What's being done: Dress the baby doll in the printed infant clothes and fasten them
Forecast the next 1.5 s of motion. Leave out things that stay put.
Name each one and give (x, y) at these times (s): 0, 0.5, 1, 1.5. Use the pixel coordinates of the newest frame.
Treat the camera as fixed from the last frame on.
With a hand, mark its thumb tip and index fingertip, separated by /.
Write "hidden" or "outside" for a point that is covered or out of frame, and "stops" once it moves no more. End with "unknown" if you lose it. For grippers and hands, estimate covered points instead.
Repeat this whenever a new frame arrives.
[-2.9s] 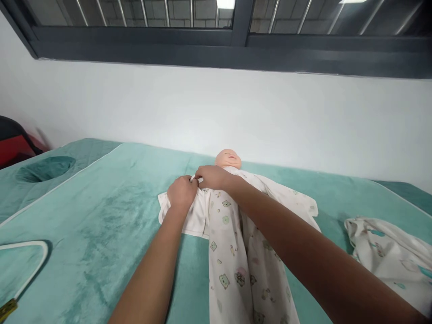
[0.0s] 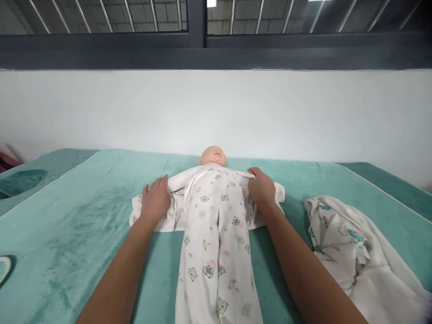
baby doll in printed pants: (216, 221) (216, 221) (216, 221) (203, 219)
left hand: (162, 194)/(167, 177) (239, 181)/(234, 178) (239, 187)/(239, 183) (221, 178)/(222, 173)

